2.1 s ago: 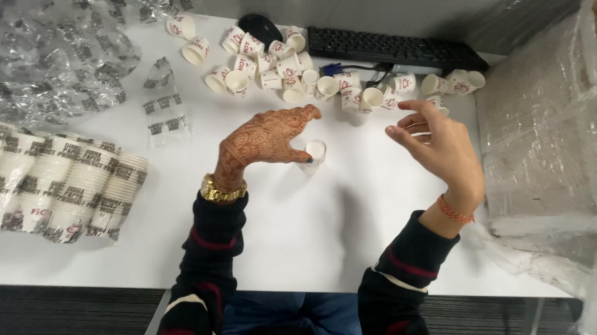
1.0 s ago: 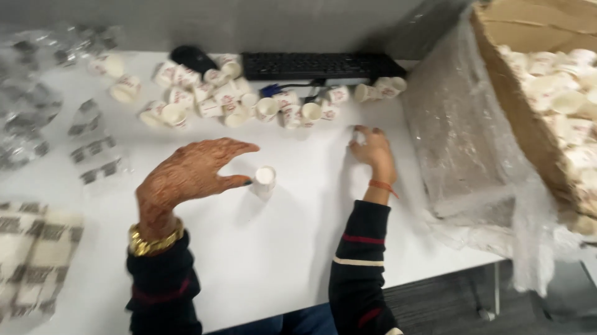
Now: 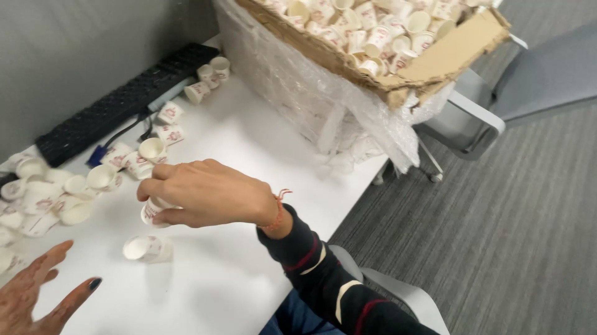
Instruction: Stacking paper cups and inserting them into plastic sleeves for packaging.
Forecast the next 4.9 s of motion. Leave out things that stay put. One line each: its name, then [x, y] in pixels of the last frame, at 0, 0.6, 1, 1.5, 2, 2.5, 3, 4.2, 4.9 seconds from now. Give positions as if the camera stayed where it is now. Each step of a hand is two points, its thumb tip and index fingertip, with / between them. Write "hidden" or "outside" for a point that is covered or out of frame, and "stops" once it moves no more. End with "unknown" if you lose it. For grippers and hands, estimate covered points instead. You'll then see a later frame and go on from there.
white paper cup with red print: [157, 212] [101, 260] [87, 292] [81, 300] [81, 300] [81, 300] hidden hidden hidden
white paper cup with red print: [7, 257] [7, 257] [7, 257] [7, 252] [33, 246] [102, 255] [99, 287] [99, 287] hidden
white paper cup with red print: outside outside outside outside outside outside outside [94, 245] [125, 267]
left hand: [94, 289]/[63, 251] [51, 291]/outside outside [61, 261]/[38, 249] [41, 276]/[47, 252] [43, 257]/[33, 242] [34, 273]/[1, 260] [105, 265]/[88, 245] [117, 273]/[101, 238]
right hand: [157, 218]/[154, 199] [123, 262]/[115, 232] [123, 274]/[103, 244] [133, 262]/[116, 240] [110, 265]/[71, 241] [123, 266]/[99, 238] [130, 276]/[92, 254] [131, 251]/[106, 223] [146, 208]/[118, 186]

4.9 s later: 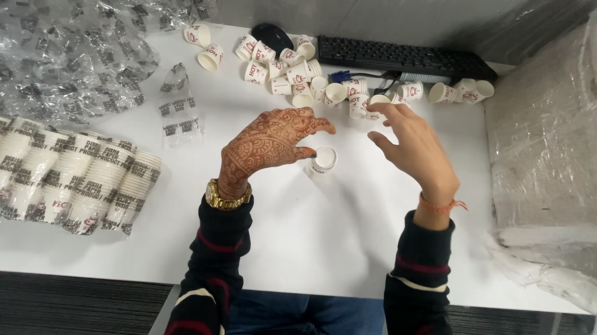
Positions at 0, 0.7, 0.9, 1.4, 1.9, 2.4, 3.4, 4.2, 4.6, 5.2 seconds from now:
white paper cup with red print: [379, 102] [376, 125] [358, 120] [337, 131] [327, 157] hidden hidden hidden hidden hidden
white paper cup with red print: [377, 108] [383, 122] [368, 116] [421, 127] [417, 135] [372, 136] [330, 146] [326, 158] stops
white paper cup with red print: [358, 106] [358, 106] [358, 106] [358, 106] [358, 106] [358, 106] [358, 106] [358, 106] [357, 106] [352, 133]
left hand: [313, 158]/[329, 129] [323, 151]/[330, 117] [348, 151]/[352, 98] [338, 154]/[342, 110] [324, 168]/[330, 133] [370, 176]/[378, 106] [340, 157]/[327, 124] [327, 167]/[330, 130] [319, 156]/[322, 128] [299, 134]/[299, 110]
right hand: [369, 138]/[370, 108] [380, 128]/[379, 104] [370, 132]/[378, 93] [425, 119]/[434, 95] [422, 119]/[429, 103] [382, 139]/[391, 109] [380, 155]/[391, 120] [363, 133]/[363, 105] [342, 133]/[345, 105] [348, 136]/[359, 116]

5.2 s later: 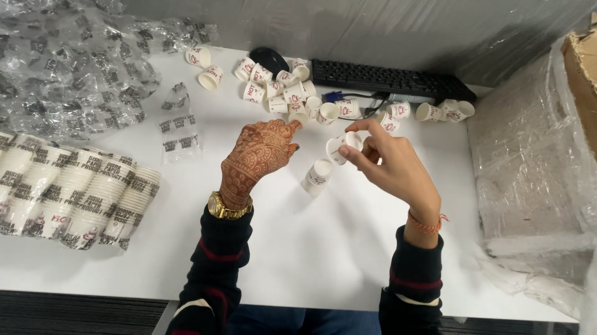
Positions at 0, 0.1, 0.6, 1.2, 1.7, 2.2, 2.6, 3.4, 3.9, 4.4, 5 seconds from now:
white paper cup with red print: [344, 147] [336, 153] [321, 171] [321, 171] [321, 171] hidden hidden hidden hidden hidden hidden
white paper cup with red print: [298, 114] [298, 114] [295, 113] [361, 117] [351, 134] [322, 167] [316, 168] [316, 168] hidden hidden hidden
white paper cup with red print: [278, 104] [278, 104] [278, 104] [276, 113] [261, 128] [237, 177] [237, 177] [234, 186] [407, 167] [366, 157] [315, 160]
white paper cup with red print: [294, 94] [294, 94] [294, 94] hidden hidden hidden [255, 132] [168, 121] [327, 162] [323, 166] hidden
left hand: [294, 149]/[294, 126] [295, 148]/[296, 127] [294, 146]/[301, 126] [329, 138]/[345, 105] [328, 157]/[337, 150] [267, 137]/[261, 113] [261, 136]/[260, 129] [196, 131]/[171, 94] [331, 171]/[336, 135] [320, 178]/[324, 144] [304, 175]/[315, 137]
right hand: [341, 151]/[350, 133] [333, 159]/[341, 139] [338, 167]/[348, 136] [353, 150]/[380, 110] [345, 145]/[367, 122] [319, 180]/[332, 140] [267, 219]/[260, 189] [234, 200]/[234, 168] [389, 185]/[418, 153] [355, 175]/[371, 144] [332, 172]/[335, 141]

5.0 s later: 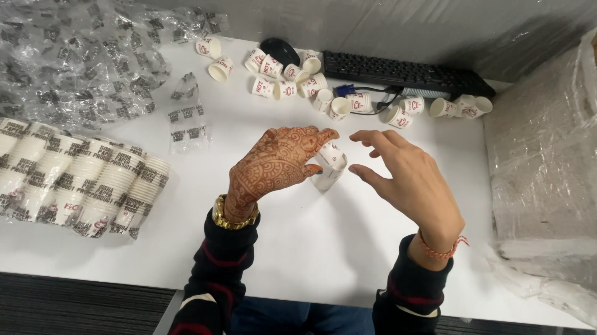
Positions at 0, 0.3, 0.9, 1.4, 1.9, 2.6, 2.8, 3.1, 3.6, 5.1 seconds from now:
white paper cup with red print: [331, 156] [338, 167] [346, 169] [352, 170] [352, 170] [352, 170] [352, 170] [352, 170] hidden hidden
white paper cup with red print: [399, 118] [399, 118] [399, 118] [409, 122] [408, 139] [401, 152] [410, 157] [391, 162] [349, 173] hidden
white paper cup with red print: [393, 115] [393, 115] [393, 115] [401, 117] [401, 137] [385, 151] [382, 153] [333, 112] [349, 128] [350, 170]
left hand: [319, 172]/[332, 133] [327, 184]/[344, 146] [337, 196]/[359, 164] [334, 205]/[358, 161] [346, 199]/[364, 154] [386, 181]/[398, 119] [381, 188]/[389, 127] [344, 145]/[338, 97] [359, 152]/[353, 104] [297, 117]/[293, 88]
right hand: [351, 170]/[354, 138] [356, 165]/[362, 135] [441, 139]/[450, 118] [399, 142]/[413, 115] [401, 144]/[416, 132] [401, 166]/[420, 136] [406, 176]/[427, 145] [390, 174]/[408, 141] [357, 175]/[364, 143] [405, 166]/[418, 142]

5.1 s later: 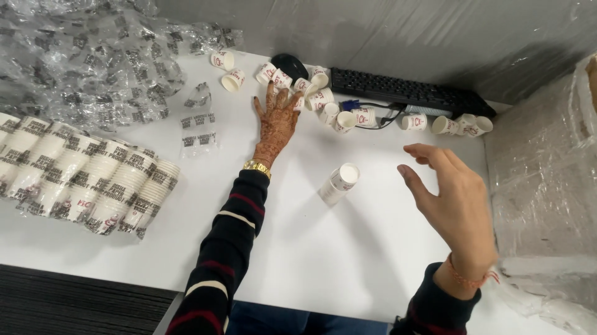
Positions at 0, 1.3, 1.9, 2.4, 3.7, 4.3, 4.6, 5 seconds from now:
stack of upside-down paper cups: [339, 183] [339, 183] [339, 183] [339, 183] [342, 177] [348, 177] [355, 182] [355, 182]
white paper cup with red print: [277, 97] [327, 154] [316, 142] [332, 162] [350, 165] [350, 166] stops
white paper cup with red print: [296, 101] [383, 153] [346, 177] hidden hidden hidden hidden hidden
clear printed plastic sleeve: [198, 119] [198, 119] [198, 119] [198, 119] [276, 116] [332, 113] [335, 109] [373, 100]
white paper cup with red print: [232, 80] [232, 80] [232, 80] [232, 80] [253, 82] [263, 95] stops
left hand: [298, 126]/[296, 98] [320, 166]/[331, 143] [326, 151]/[316, 130] [339, 170]/[320, 143] [265, 149]/[265, 134] [321, 150]/[329, 141] [331, 150]/[340, 139] [347, 159]/[358, 138]
right hand: [397, 171]/[409, 149] [394, 150]/[385, 138] [332, 190]/[351, 171] [326, 194]/[341, 168] [323, 190]/[337, 175] [332, 190]/[351, 162] [342, 193]/[360, 159] [344, 192]/[353, 153]

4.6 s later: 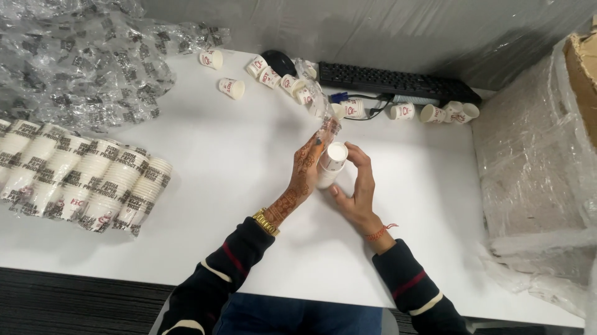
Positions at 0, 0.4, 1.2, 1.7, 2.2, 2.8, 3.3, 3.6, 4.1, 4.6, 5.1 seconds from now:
white paper cup with red print: [335, 155] [335, 155] [335, 155] [335, 155] [335, 155] [335, 155] [335, 155] [338, 153] [336, 159] [337, 160] [319, 150]
clear printed plastic sleeve: [319, 100] [353, 88] [321, 99] [322, 114] [322, 145] [333, 164] [336, 161] [337, 157] [333, 166] [334, 166] [321, 158]
left hand: [319, 142]/[328, 131] [332, 149]/[343, 128] [333, 148]/[342, 125] [344, 163]/[349, 138] [323, 171]/[325, 146] [312, 178]/[313, 166] [302, 186]/[308, 160] [320, 176]/[319, 149] [313, 189]/[315, 164] [328, 190]/[322, 157] [325, 182]/[319, 163]
right hand: [330, 183]/[346, 149] [331, 181]/[339, 143] [336, 174]/[353, 133] [352, 158]/[351, 150] [343, 171]/[351, 172] [331, 186]/[341, 189] [334, 191]/[342, 183] [333, 177]/[339, 160] [323, 197]/[331, 170] [326, 191]/[331, 170] [316, 201]/[337, 157]

